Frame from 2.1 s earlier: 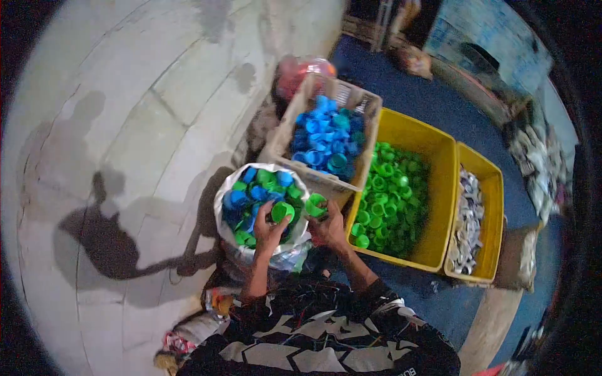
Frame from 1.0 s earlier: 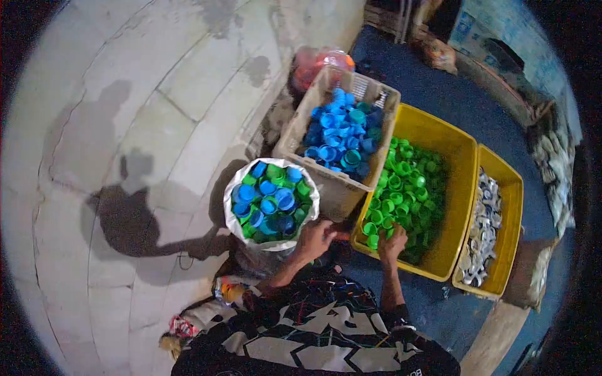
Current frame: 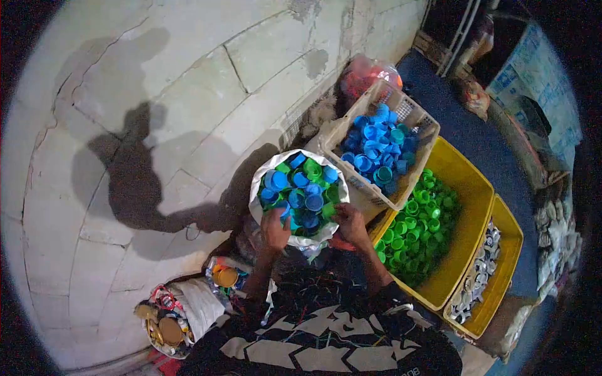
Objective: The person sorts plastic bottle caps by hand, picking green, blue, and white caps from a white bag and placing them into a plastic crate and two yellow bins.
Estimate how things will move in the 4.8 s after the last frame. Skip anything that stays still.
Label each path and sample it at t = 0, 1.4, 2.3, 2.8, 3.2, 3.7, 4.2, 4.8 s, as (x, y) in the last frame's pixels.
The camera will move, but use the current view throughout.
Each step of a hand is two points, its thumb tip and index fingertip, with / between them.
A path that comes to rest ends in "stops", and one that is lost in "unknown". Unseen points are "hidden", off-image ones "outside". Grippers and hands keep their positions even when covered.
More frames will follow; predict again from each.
green cap: hidden (337, 216) (355, 227) (375, 227) (419, 253) hidden hidden hidden
green cap: hidden hidden (369, 216) (398, 258) (419, 271) hidden hidden hidden
left hand: (289, 218)/(283, 208) (324, 216)/(325, 207) (354, 223)/(354, 223) (376, 239)/(372, 232) (409, 260)/(414, 257) (382, 248)/(384, 239) (302, 220)/(305, 213) (289, 215)/(294, 202)
right hand: (332, 218)/(337, 208) (335, 224)/(338, 220) (348, 239)/(364, 219) (393, 261)/(405, 254) (409, 278)/(420, 270) (410, 262)/(418, 255) (344, 229)/(339, 218) (329, 218)/(327, 211)

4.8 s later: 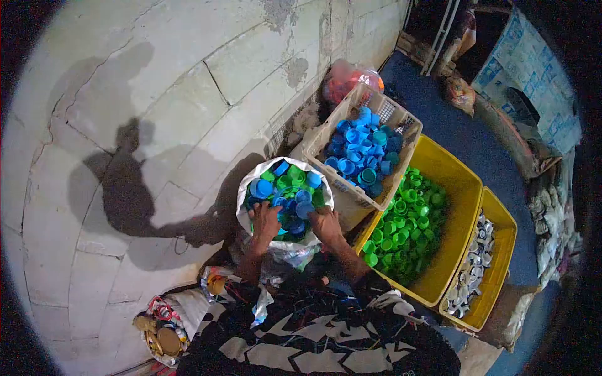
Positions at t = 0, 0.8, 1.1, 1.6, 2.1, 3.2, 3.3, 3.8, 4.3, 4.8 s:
blue cap: (305, 210) (333, 234) (357, 207) hidden hidden hidden hidden hidden hidden hidden
blue cap with tear strip: hidden (286, 206) (333, 185) hidden hidden hidden hidden hidden hidden hidden
dark green cap: hidden hidden hidden hidden hidden (316, 203) (323, 205) (333, 224) (315, 225) hidden
left hand: (275, 221)/(279, 208) (285, 214)/(280, 208) (331, 196)/(326, 190) (324, 172)/(320, 160) (280, 206)/(276, 199) (287, 236)/(285, 224) (293, 233)/(294, 218) (300, 227)/(302, 216) (276, 203)/(277, 200) (276, 200)/(276, 195)
right hand: (315, 222)/(312, 216) (337, 247)/(337, 242) (360, 223)/(361, 216) (378, 205)/(382, 196) (349, 221)/(350, 212) (320, 208)/(329, 197) (328, 207)/(336, 198) (339, 226)/(344, 217) (318, 227)/(314, 214) (303, 242)/(282, 221)

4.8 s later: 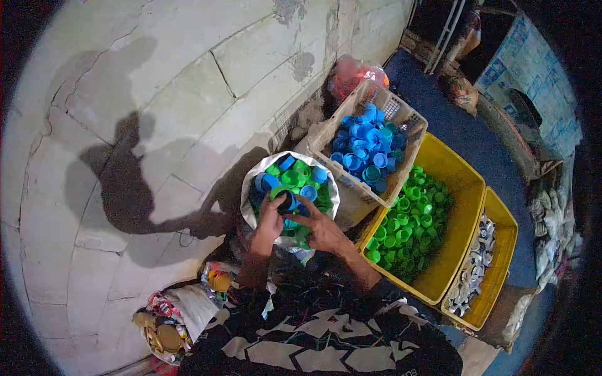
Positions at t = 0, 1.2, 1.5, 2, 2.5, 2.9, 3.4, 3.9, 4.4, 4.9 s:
dark green cap: hidden (314, 216) (350, 222) (412, 241) hidden hidden hidden hidden hidden hidden
green cap: (282, 198) (278, 198) (321, 204) (407, 221) hidden hidden hidden hidden hidden hidden
green cap: hidden hidden hidden hidden hidden hidden hidden (291, 192) (279, 211) (306, 211)
green cap: hidden hidden hidden hidden hidden hidden hidden hidden (303, 168) (332, 210)
left hand: (282, 195)/(282, 189) (263, 190)/(280, 195) (308, 192)/(319, 200) (407, 209)/(406, 217) (434, 213)/(430, 220) (359, 202)/(354, 207) (289, 192)/(290, 182) (291, 202)/(292, 198) (285, 221)/(282, 215) (309, 221)/(309, 214)
right hand: (310, 237)/(289, 216) (319, 214)/(322, 201) (359, 217)/(352, 221) (423, 243)/(418, 241) (441, 254)/(437, 253) (392, 229)/(395, 225) (346, 219)/(345, 213) (343, 216)/(344, 210) (303, 188)/(300, 172) (331, 225)/(332, 219)

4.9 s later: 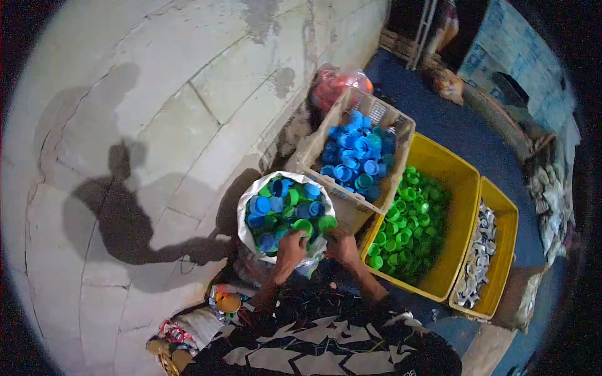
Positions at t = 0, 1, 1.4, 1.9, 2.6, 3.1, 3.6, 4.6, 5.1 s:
left hand: (306, 238)/(305, 232) (363, 217)/(361, 212) (272, 181)/(265, 174) (271, 171)/(265, 176) (269, 170)/(255, 169) (248, 209)/(240, 209) (239, 208)/(243, 207) (272, 174)/(264, 177) (264, 174)/(257, 171)
right hand: (328, 240)/(328, 233) (384, 246)/(390, 238) (332, 195)/(334, 191) (316, 187)/(321, 186) (324, 186)/(326, 187) (322, 207)/(330, 209) (332, 202)/(330, 206) (310, 185)/(313, 178) (318, 188)/(316, 186)

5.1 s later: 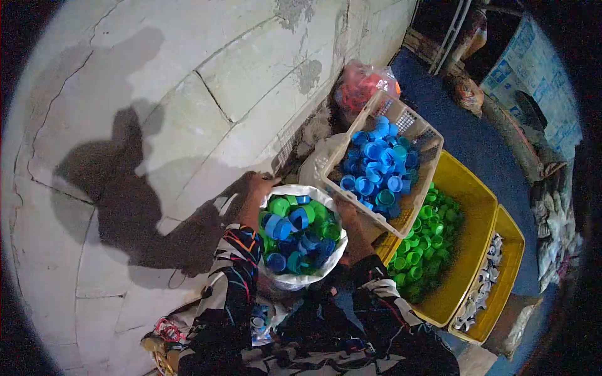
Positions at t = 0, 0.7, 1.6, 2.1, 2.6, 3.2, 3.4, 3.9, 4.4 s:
blue cap: hidden hidden (281, 235) (281, 236) (283, 232) (363, 206) hidden hidden hidden
dark blue cap: hidden hidden (326, 242) (326, 242) (324, 239) (397, 218) hidden hidden hidden
left hand: (279, 181)/(270, 176) (257, 249)/(257, 253) (252, 245)/(247, 246) (289, 250)/(281, 246) (285, 247)/(281, 243) (358, 224)/(363, 218) (377, 184)/(383, 176) (274, 211)/(281, 204) (260, 222)/(263, 219)
right hand: (335, 198)/(332, 195) (329, 249)/(327, 247) (346, 252)/(345, 248) (332, 255)/(341, 250) (322, 252)/(328, 246) (380, 232)/(380, 223) (408, 196)/(409, 186) (366, 219)/(364, 216) (341, 240)/(339, 232)

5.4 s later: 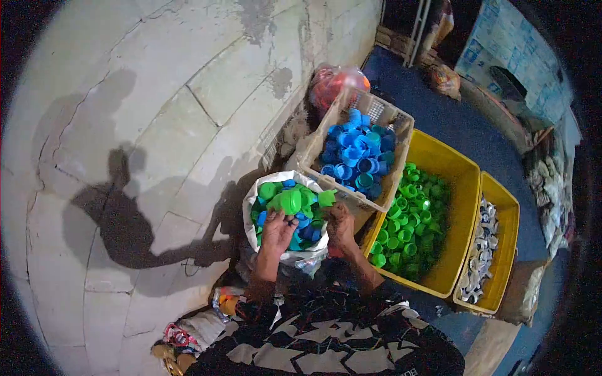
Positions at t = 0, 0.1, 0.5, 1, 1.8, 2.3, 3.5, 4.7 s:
green cap: (291, 201) (299, 200) (351, 216) (402, 221) hidden hidden hidden hidden
green cap: (326, 198) (330, 196) (365, 208) (436, 239) hidden hidden hidden hidden
green cap: hidden hidden hidden hidden hidden hidden (291, 195) (316, 247)
left hand: (283, 212)/(280, 205) (289, 211)/(287, 205) (339, 219)/(342, 215) (400, 232)/(397, 225) (409, 224)/(405, 214) (318, 234)/(314, 229) (264, 227)/(267, 223) (273, 209)/(271, 205)
right hand: (327, 215)/(325, 205) (327, 214)/(327, 205) (353, 227)/(362, 218) (412, 249)/(428, 243) (441, 241)/(448, 237) (371, 232)/(374, 225) (286, 204)/(294, 188) (318, 258)/(323, 254)

